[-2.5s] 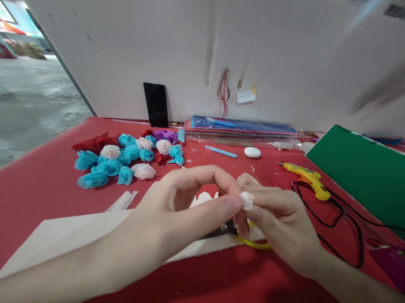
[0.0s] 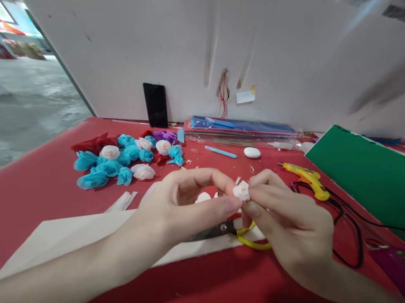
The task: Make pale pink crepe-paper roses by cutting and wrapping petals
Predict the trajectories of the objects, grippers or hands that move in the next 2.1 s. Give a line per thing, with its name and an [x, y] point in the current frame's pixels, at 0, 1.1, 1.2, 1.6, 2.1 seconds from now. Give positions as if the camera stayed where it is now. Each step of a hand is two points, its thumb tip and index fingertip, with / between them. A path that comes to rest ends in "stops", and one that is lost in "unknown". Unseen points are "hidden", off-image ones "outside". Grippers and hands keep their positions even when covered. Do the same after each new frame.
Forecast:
pale pink crepe-paper rosebud: [242, 193] [240, 199] [240, 199] [241, 196] [235, 199]
left hand: [246, 201]/[242, 210] [237, 198]/[237, 212] [238, 198]/[239, 212] [239, 191]/[237, 214] [222, 186]/[223, 191]
right hand: [240, 200]/[241, 231] [235, 202]/[234, 227] [233, 202]/[234, 232] [238, 205]/[231, 240] [241, 207]/[242, 237]

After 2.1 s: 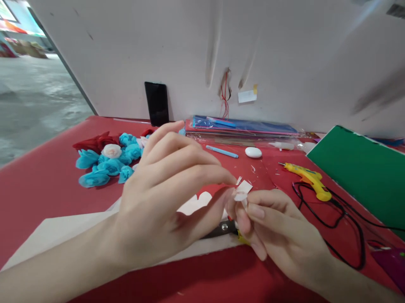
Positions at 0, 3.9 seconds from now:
right hand: [247, 206]/[248, 236] [228, 211]/[234, 260]

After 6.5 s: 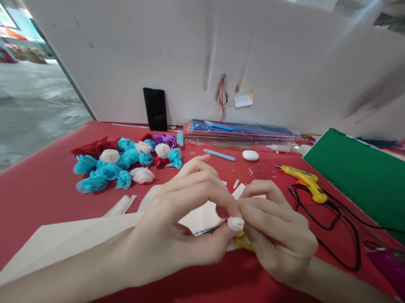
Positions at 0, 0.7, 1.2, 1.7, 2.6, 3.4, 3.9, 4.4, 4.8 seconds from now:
pale pink crepe-paper rosebud: [236, 224] [240, 165] [227, 177] [227, 177] [230, 178] [229, 178] [233, 172] [234, 191] [237, 186]
pale pink crepe-paper petal: hidden hidden hidden hidden hidden [217, 193] [221, 168] [233, 180] [234, 177]
left hand: [229, 208]/[237, 222] [208, 174]/[207, 165] [221, 203]/[224, 193] [221, 200]/[223, 190] [220, 198]/[220, 189] [220, 191]/[219, 184] [216, 161]/[216, 165] [231, 173]/[232, 178] [244, 190]/[241, 175]
right hand: [238, 215]/[227, 226] [240, 171]/[237, 183] [225, 175]/[222, 172] [225, 178]/[222, 175] [231, 182]/[233, 199] [230, 181]/[228, 194] [233, 178]/[231, 196] [232, 197]/[229, 223] [233, 195]/[234, 229]

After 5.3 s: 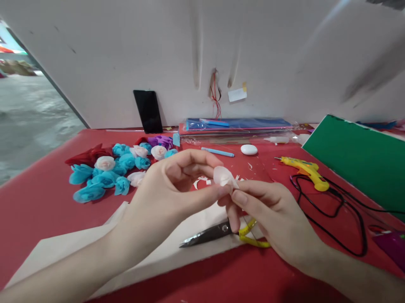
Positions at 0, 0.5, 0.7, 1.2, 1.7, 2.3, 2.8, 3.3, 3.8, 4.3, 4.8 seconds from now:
pale pink crepe-paper rosebud: [228, 184] [235, 198] [249, 203] [241, 205] [242, 187] [236, 193] [238, 198] [238, 197] [236, 199] [229, 200] [231, 206]
pale pink crepe-paper petal: [222, 175] [228, 189] [240, 195] [234, 196] [234, 181] [226, 192] [227, 199] [228, 200] [229, 203] [224, 202] [227, 208]
left hand: [233, 181]/[223, 174] [230, 195]/[229, 177] [243, 203]/[240, 180] [239, 203]/[235, 192] [230, 196]/[241, 179] [220, 190]/[229, 166] [229, 197]/[232, 168] [233, 196]/[227, 186] [239, 216]/[219, 216] [235, 205]/[204, 198] [232, 207]/[203, 209]
right hand: [224, 191]/[232, 228] [237, 193]/[224, 205] [241, 202]/[228, 217] [235, 207]/[224, 226] [230, 193]/[230, 228] [229, 200]/[226, 242] [234, 207]/[234, 254] [238, 207]/[234, 259] [230, 209]/[232, 261] [216, 213]/[226, 266] [227, 214]/[230, 243]

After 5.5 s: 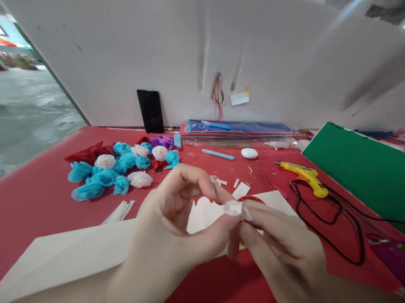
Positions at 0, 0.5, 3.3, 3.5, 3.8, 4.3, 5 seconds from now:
pale pink crepe-paper rosebud: [234, 208] [233, 209] [244, 232] [242, 234] [254, 247] [246, 250] [241, 242]
pale pink crepe-paper petal: [230, 210] [229, 212] [240, 236] [237, 235] [267, 256] [256, 255] [251, 246]
left hand: [240, 207]/[211, 206] [243, 211]/[218, 201] unknown
right hand: [230, 216]/[232, 256] [229, 221]/[237, 270] [242, 239]/[242, 285] [240, 234]/[248, 278] [242, 248]/[233, 259] [241, 242]/[226, 250] [240, 237]/[226, 250]

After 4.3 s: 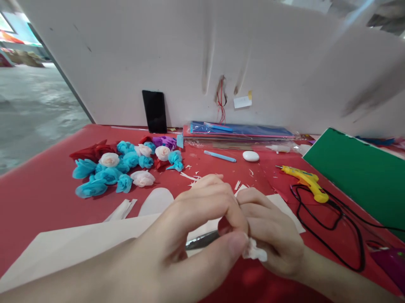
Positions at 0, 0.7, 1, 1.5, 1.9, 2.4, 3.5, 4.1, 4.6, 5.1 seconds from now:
pale pink crepe-paper rosebud: [251, 249] [245, 242] [248, 222] [247, 212] [248, 209] [250, 216] [247, 210] [245, 210] [244, 212] [244, 215]
pale pink crepe-paper petal: [260, 254] [255, 245] [254, 217] [250, 205] [253, 203] [253, 211] hidden hidden hidden hidden
left hand: [244, 227]/[240, 256] [232, 223]/[235, 253] [242, 211]/[237, 241] [239, 208]/[236, 227] [223, 191]/[226, 199] [232, 209]/[239, 215] [229, 206]/[231, 219] [228, 198]/[231, 214] unknown
right hand: [245, 242]/[230, 249] [245, 237]/[230, 250] [242, 226]/[228, 262] [240, 219]/[240, 251] [239, 213]/[241, 259] [239, 223]/[243, 275] [236, 220]/[231, 276] [234, 224]/[229, 277] [236, 223]/[232, 271] [234, 222]/[243, 265]

